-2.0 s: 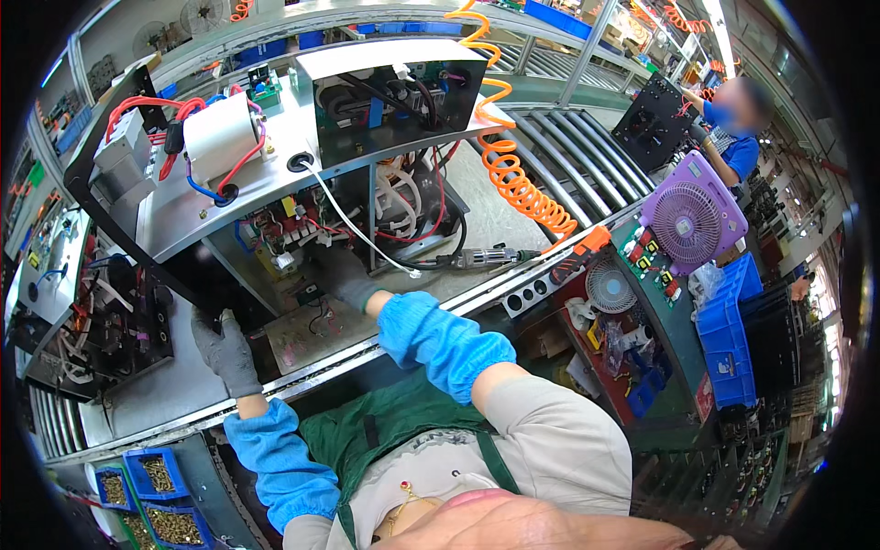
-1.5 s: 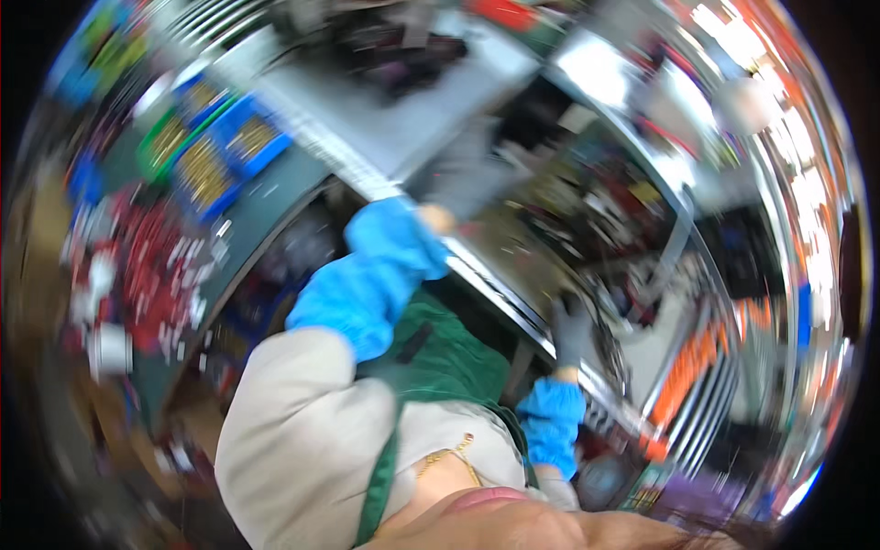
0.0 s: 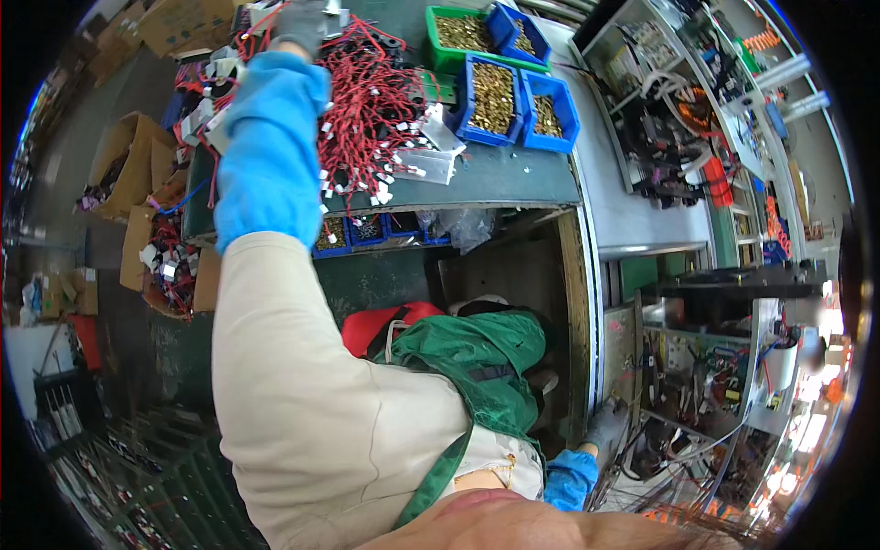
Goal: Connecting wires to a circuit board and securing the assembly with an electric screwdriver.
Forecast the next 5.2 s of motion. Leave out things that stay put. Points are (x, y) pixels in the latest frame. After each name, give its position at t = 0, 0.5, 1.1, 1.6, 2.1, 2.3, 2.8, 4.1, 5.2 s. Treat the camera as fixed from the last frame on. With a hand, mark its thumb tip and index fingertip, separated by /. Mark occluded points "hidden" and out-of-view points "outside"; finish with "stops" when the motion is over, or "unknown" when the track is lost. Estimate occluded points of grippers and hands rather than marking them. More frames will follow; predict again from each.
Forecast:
bundle of red wires with white connectors: (366, 117) (380, 125) (386, 117) (361, 111) (389, 123) (400, 131) (379, 101) (369, 113) (369, 113)
left hand: (321, 14)/(314, 8) (382, 52)/(394, 41) (383, 84)/(373, 66) (363, 75)/(361, 68) (380, 68)/(375, 61) (440, 94)/(440, 76) (408, 151)/(412, 123) (479, 135)/(481, 130) (614, 345)/(615, 352)
right hand: (613, 400)/(618, 401) (609, 409)/(614, 412) (604, 403)/(606, 407) (599, 400)/(604, 400) (605, 405)/(611, 407) (605, 404)/(610, 408) (604, 406)/(610, 409) (606, 407)/(614, 407) (628, 388)/(630, 381)

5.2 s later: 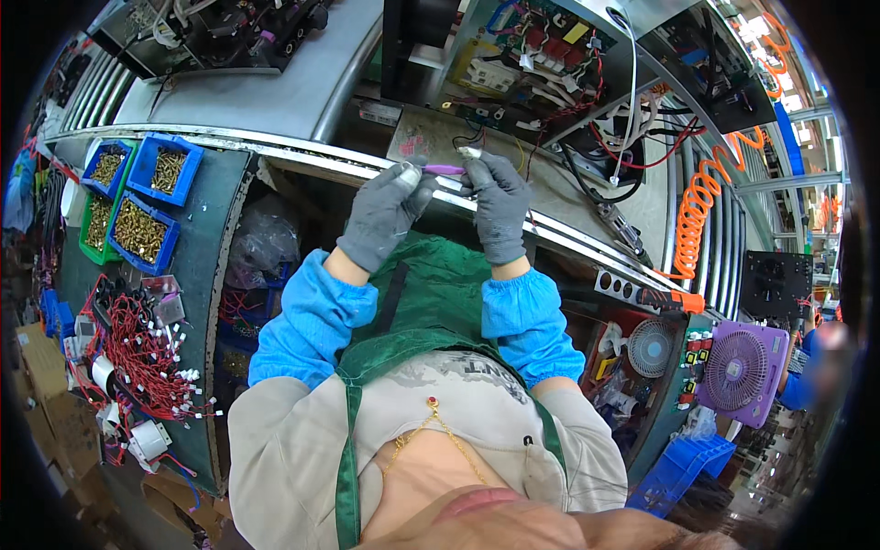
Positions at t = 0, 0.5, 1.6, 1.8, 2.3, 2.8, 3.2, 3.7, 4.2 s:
short purple-sleeved lead with ring terminal: (443, 169) (451, 190) (446, 149) (464, 144) (446, 156) (460, 155) (460, 153) (469, 151) (495, 164)
left hand: (403, 168)/(420, 162) (441, 184)/(429, 138) (390, 106)/(378, 73) (403, 101)/(384, 62) (423, 144)/(423, 140) (299, 156)/(294, 144) (139, 226)/(129, 215) (135, 225)/(129, 216) (118, 230)/(116, 225)
right hand: (471, 165)/(468, 156) (472, 172)/(463, 167) (470, 143)/(462, 139) (488, 139)/(480, 134) (468, 142)/(458, 138) (469, 150)/(470, 142) (470, 149)/(473, 143) (480, 148)/(482, 139) (510, 163)/(513, 156)

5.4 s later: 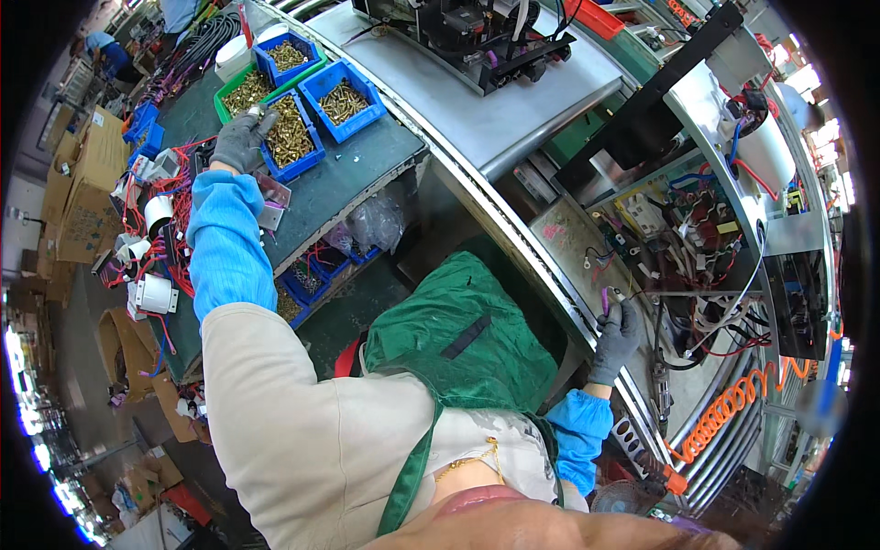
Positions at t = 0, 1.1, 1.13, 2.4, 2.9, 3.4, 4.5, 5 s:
short purple-sleeved lead with ring terminal: (605, 300) (598, 307) (597, 306) (606, 287) (592, 281) (533, 263) (541, 275) (546, 282)
left hand: (265, 115)/(269, 106) (279, 111)/(276, 100) (278, 114)/(276, 102) (562, 246)/(570, 242) (570, 250)/(576, 233) (530, 251)/(533, 255) (539, 261)/(541, 264) (550, 272)/(550, 272)
right hand: (616, 309)/(617, 301) (609, 310)/(612, 304) (609, 308)/(612, 302) (618, 297)/(624, 290) (606, 286)/(608, 280) (598, 255)/(604, 245) (582, 279)/(592, 271) (594, 304)/(605, 299)

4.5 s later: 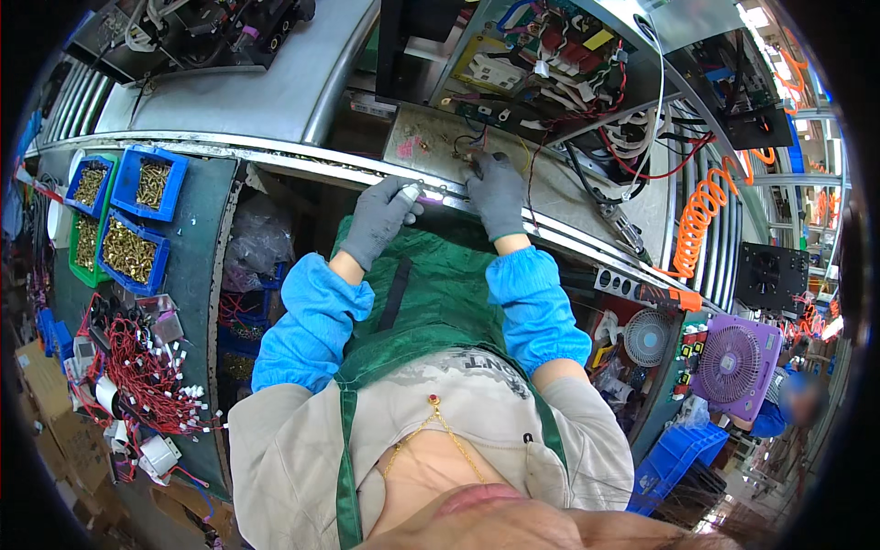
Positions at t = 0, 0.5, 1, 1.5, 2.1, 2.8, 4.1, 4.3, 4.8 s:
short purple-sleeved lead with ring terminal: (425, 199) (435, 202) (449, 202) (445, 202) (465, 202) (471, 170) hidden hidden hidden
left hand: (412, 189)/(418, 189) (431, 191)/(433, 190) (444, 194)/(449, 185) (442, 180)/(441, 184) (471, 188)/(466, 186) (472, 170)/(469, 166) (470, 149)/(463, 140) (469, 151)/(461, 143) (476, 153)/(470, 145)
right hand: (471, 173)/(477, 158) (498, 188)/(507, 177) (462, 190)/(468, 179) (486, 148)/(493, 146) (500, 163)/(493, 156) (484, 163)/(483, 150) (567, 114)/(575, 113) stops

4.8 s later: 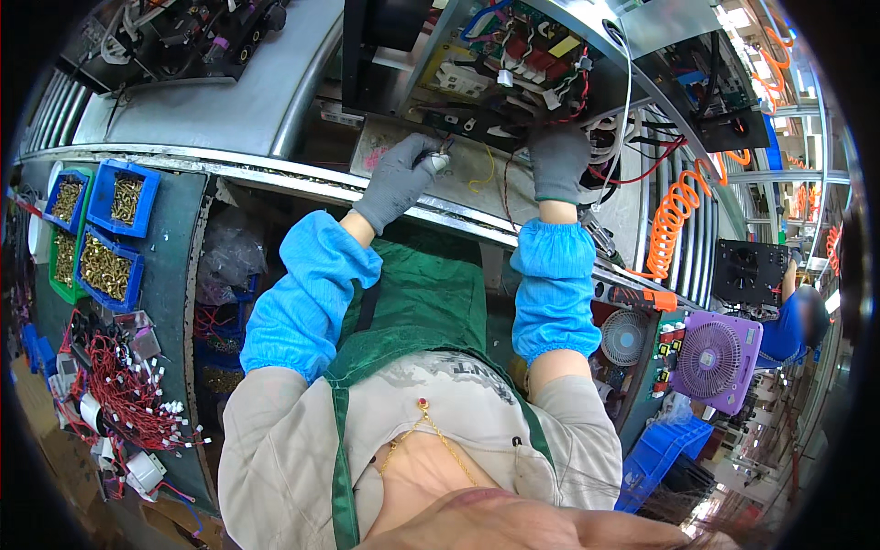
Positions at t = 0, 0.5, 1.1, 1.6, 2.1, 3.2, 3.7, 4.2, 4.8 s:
red wire with purple-sleeved terminal: hidden (540, 122) (554, 115) (509, 135) (496, 132) (503, 128) (484, 109) (479, 112) (482, 117)
left hand: (444, 163)/(438, 155) (443, 165)/(438, 160) (449, 168)/(443, 162) (439, 164)/(430, 158) (446, 156)/(443, 144) (448, 147)/(439, 137) (423, 126)/(417, 115) (410, 125)/(409, 121) (417, 135)/(411, 126)
right hand: (540, 119)/(548, 122) (544, 125)/(549, 123) (532, 115)/(544, 121) (499, 158)/(486, 139) (493, 154)/(490, 148) (603, 169)/(600, 165) (598, 145)/(602, 143) (489, 159)/(493, 148) (431, 119)/(433, 112)

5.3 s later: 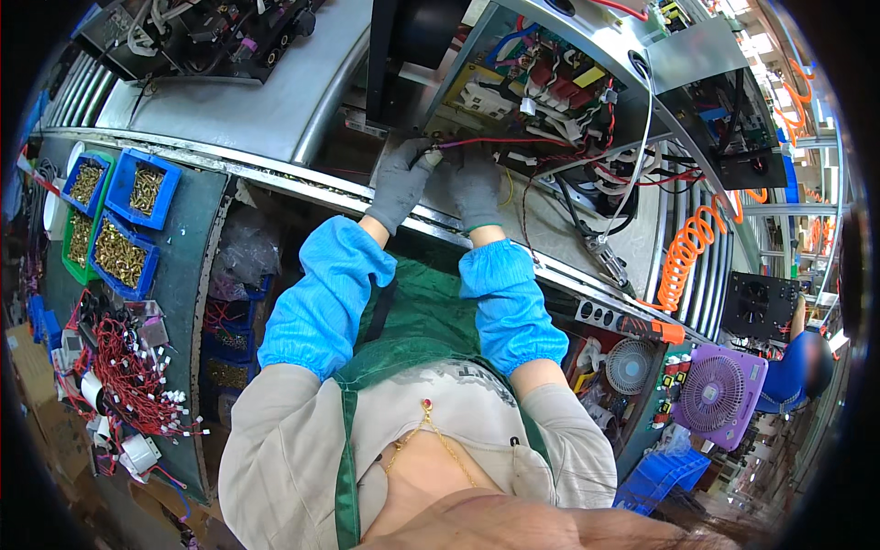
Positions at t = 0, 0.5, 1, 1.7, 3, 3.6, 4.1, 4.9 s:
red wire with purple-sleeved terminal: (498, 140) (501, 133) (501, 128) (500, 125) (496, 120) (515, 112) (508, 114) (499, 108)
left hand: (439, 158)/(431, 145) (441, 156)/(434, 145) (444, 153)/(438, 143) (447, 150)/(444, 143) (445, 139)/(441, 132) (472, 133)/(469, 111) (458, 129)/(453, 110) (446, 129)/(451, 106)
right hand: (452, 160)/(458, 141) (460, 167)/(462, 145) (464, 162)/(467, 142) (468, 168)/(468, 145) (464, 164)/(466, 147) (480, 148)/(484, 130) (561, 205)/(572, 196) (564, 187)/(568, 189)

